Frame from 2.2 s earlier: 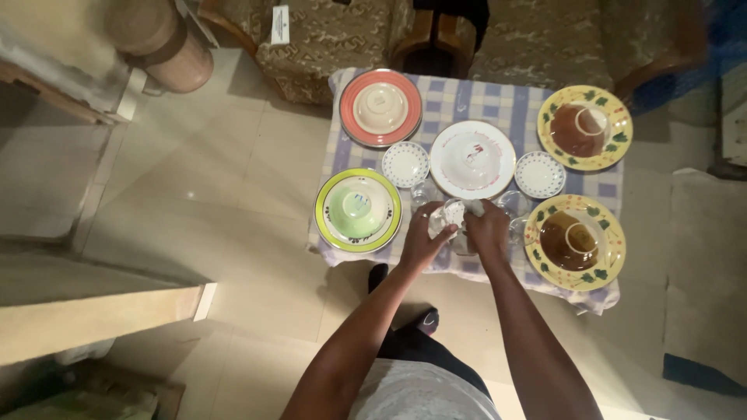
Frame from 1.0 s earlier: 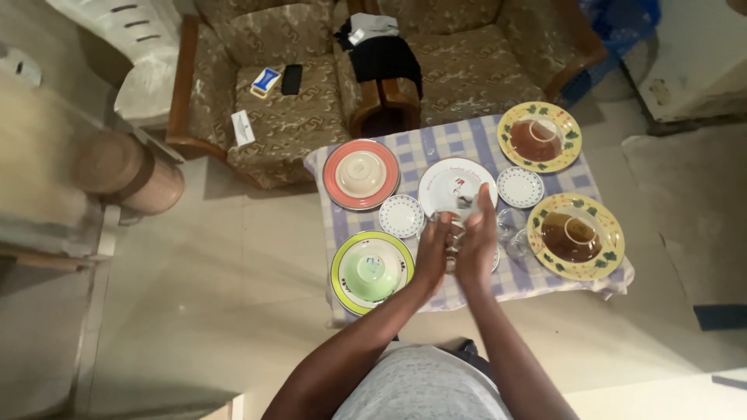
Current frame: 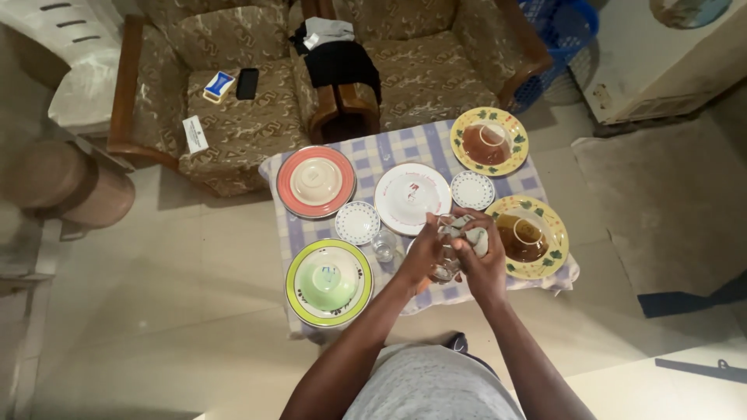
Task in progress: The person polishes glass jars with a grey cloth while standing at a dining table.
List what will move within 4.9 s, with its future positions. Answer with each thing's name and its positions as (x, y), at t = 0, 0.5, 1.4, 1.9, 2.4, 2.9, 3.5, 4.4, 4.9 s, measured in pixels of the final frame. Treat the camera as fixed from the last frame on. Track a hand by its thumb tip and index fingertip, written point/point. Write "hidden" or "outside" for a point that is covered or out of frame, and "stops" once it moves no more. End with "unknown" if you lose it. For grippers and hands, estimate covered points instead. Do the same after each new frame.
clear glass jar: (447, 247) (449, 228) (414, 219) (416, 220) (414, 226) (404, 220) (404, 221) (425, 228) (425, 220)
grey cloth: (468, 236) (482, 232) (435, 258) (430, 249) (427, 244) (420, 254) (418, 256) (435, 223) (434, 231)
left hand: (426, 215)/(456, 221) (449, 233)/(434, 217) (391, 199)/(399, 201) (395, 203)/(403, 203) (415, 213)/(406, 206) (400, 200)/(392, 196) (402, 209)/(392, 200) (409, 217)/(426, 215) (410, 198)/(429, 200)
right hand: (453, 240)/(463, 230) (475, 222)/(480, 221) (445, 256)/(458, 241) (442, 260)/(453, 239) (439, 255)/(421, 234) (434, 267)/(426, 250) (431, 265)/(420, 247) (434, 229)/(448, 215) (431, 245)/(446, 210)

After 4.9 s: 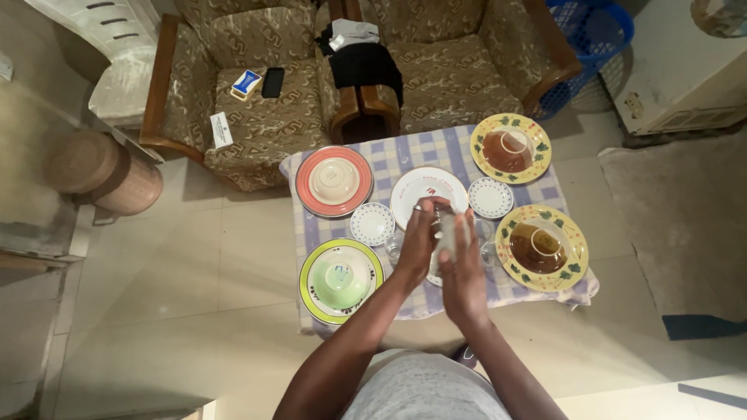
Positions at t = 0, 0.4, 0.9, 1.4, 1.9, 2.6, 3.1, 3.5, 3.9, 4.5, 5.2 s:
grey cloth: (448, 237) (446, 237) (462, 243) (464, 246) (448, 227) (453, 225) (454, 227) (447, 233) (451, 231) (444, 242) (451, 246)
left hand: (425, 202)/(444, 205) (426, 203)/(444, 204) (409, 196)/(435, 193) (405, 194)/(421, 198) (428, 202)/(426, 201) (444, 207)/(445, 207) (443, 210)/(440, 206) (426, 203)/(440, 203) (439, 208)/(446, 208) (433, 212)/(450, 210) (445, 215)/(444, 203)
right hand: (444, 251)/(461, 216) (442, 248)/(463, 214) (478, 233)/(468, 217) (458, 255)/(481, 248) (452, 270)/(442, 246) (448, 270)/(438, 232) (445, 280)/(438, 238) (450, 269)/(448, 245) (446, 276)/(443, 242) (435, 277)/(445, 233) (444, 283)/(448, 231)

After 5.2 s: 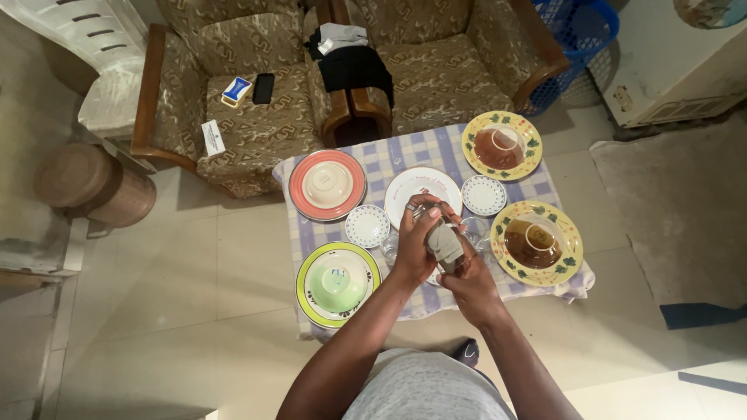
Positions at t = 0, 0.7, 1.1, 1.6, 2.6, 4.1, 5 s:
left hand: (437, 212)/(436, 201) (426, 228)/(427, 209) (429, 213)/(430, 199) (420, 222)/(430, 207) (428, 213)/(434, 194) (444, 214)/(443, 196) (429, 186)/(433, 189)
right hand: (439, 281)/(442, 229) (441, 265)/(438, 231) (437, 259)/(433, 230) (439, 277)/(435, 235) (447, 266)/(445, 230) (454, 261)/(450, 231) (429, 264)/(443, 225)

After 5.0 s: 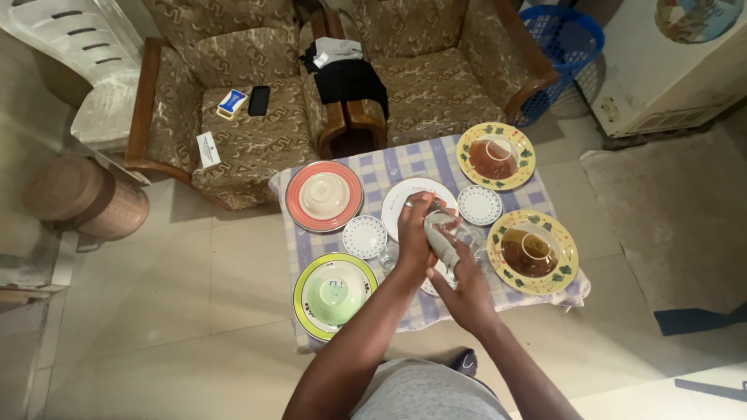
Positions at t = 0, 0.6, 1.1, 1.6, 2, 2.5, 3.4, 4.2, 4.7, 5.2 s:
left hand: (427, 195)/(431, 198) (430, 204)/(431, 202) (425, 197)/(428, 199) (416, 196)/(419, 197) (420, 198)/(421, 200) (430, 201)/(426, 201) (423, 217)/(427, 209) (429, 213)/(432, 203) (441, 202)/(446, 205) (430, 207)/(436, 195)
right hand: (429, 272)/(441, 233) (432, 269)/(435, 235) (439, 262)/(438, 231) (422, 275)/(426, 232) (438, 278)/(444, 233) (431, 274)/(429, 227) (435, 272)/(433, 231) (446, 273)/(440, 232) (443, 266)/(440, 228) (451, 264)/(446, 222)

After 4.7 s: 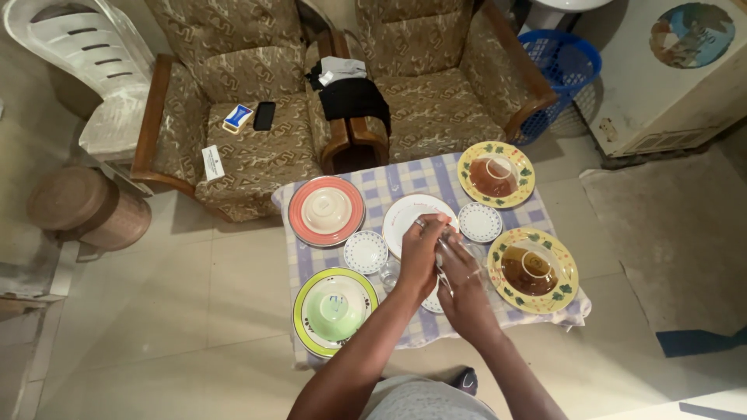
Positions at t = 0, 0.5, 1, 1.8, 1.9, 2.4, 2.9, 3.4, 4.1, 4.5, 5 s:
clear glass jar: (441, 246) (445, 243) (439, 245) (424, 239) (424, 243) (426, 239) (436, 236) (439, 216) (440, 232) (440, 241) (443, 228)
grey cloth: (444, 259) (452, 251) (445, 257) (472, 245) (436, 242) (460, 244) (455, 240) (457, 228) (460, 235) (446, 238) (467, 236)
left hand: (442, 218)/(447, 221) (431, 223)/(438, 212) (438, 221)/(441, 222) (414, 214)/(416, 215) (424, 217)/(427, 219) (424, 223)/(428, 221) (419, 209)/(424, 207) (429, 206)/(432, 194) (453, 241)/(447, 218) (463, 278)/(462, 234) (463, 263)/(416, 183)
right hand: (443, 282)/(441, 245) (451, 280)/(446, 239) (439, 292)/(440, 244) (477, 261)/(481, 238) (435, 278)/(434, 251) (465, 247)/(475, 226) (465, 233)/(448, 227) (444, 239)/(473, 211) (460, 238)/(460, 205) (438, 248)/(434, 228) (463, 242)/(466, 212)

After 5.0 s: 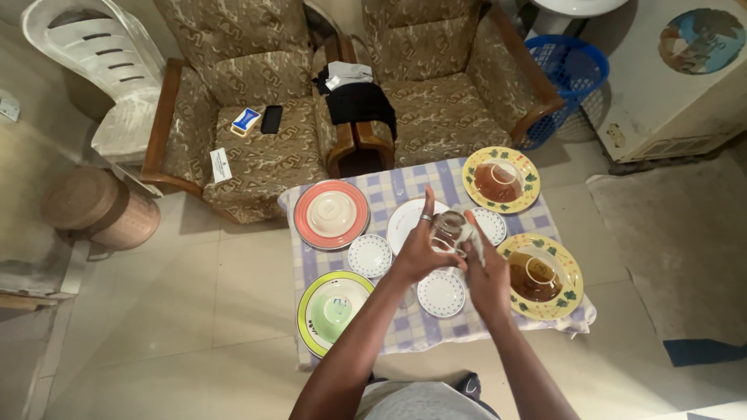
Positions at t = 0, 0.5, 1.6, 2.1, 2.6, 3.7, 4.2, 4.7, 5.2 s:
clear glass jar: (448, 232) (440, 225) (436, 229) (438, 235) (428, 244) (450, 253) (449, 252) (440, 243) (445, 259)
grey cloth: (472, 240) (453, 254) (454, 257) (452, 257) (427, 280) (456, 237) (457, 234) (437, 263) (455, 233)
left hand: (468, 267)/(422, 186) (456, 236)/(428, 188) (430, 219)/(432, 211) (418, 218)/(436, 213) (418, 229)/(432, 222) (444, 230)/(456, 222) (441, 226)/(458, 222) (425, 224)/(446, 224) (438, 257)/(463, 241)
right hand: (468, 246)/(471, 216) (452, 264)/(471, 227) (458, 265)/(460, 231) (434, 264)/(456, 238) (425, 289)/(438, 255) (458, 241)/(464, 210) (459, 240)/(472, 208) (437, 269)/(456, 236) (445, 274)/(435, 246)

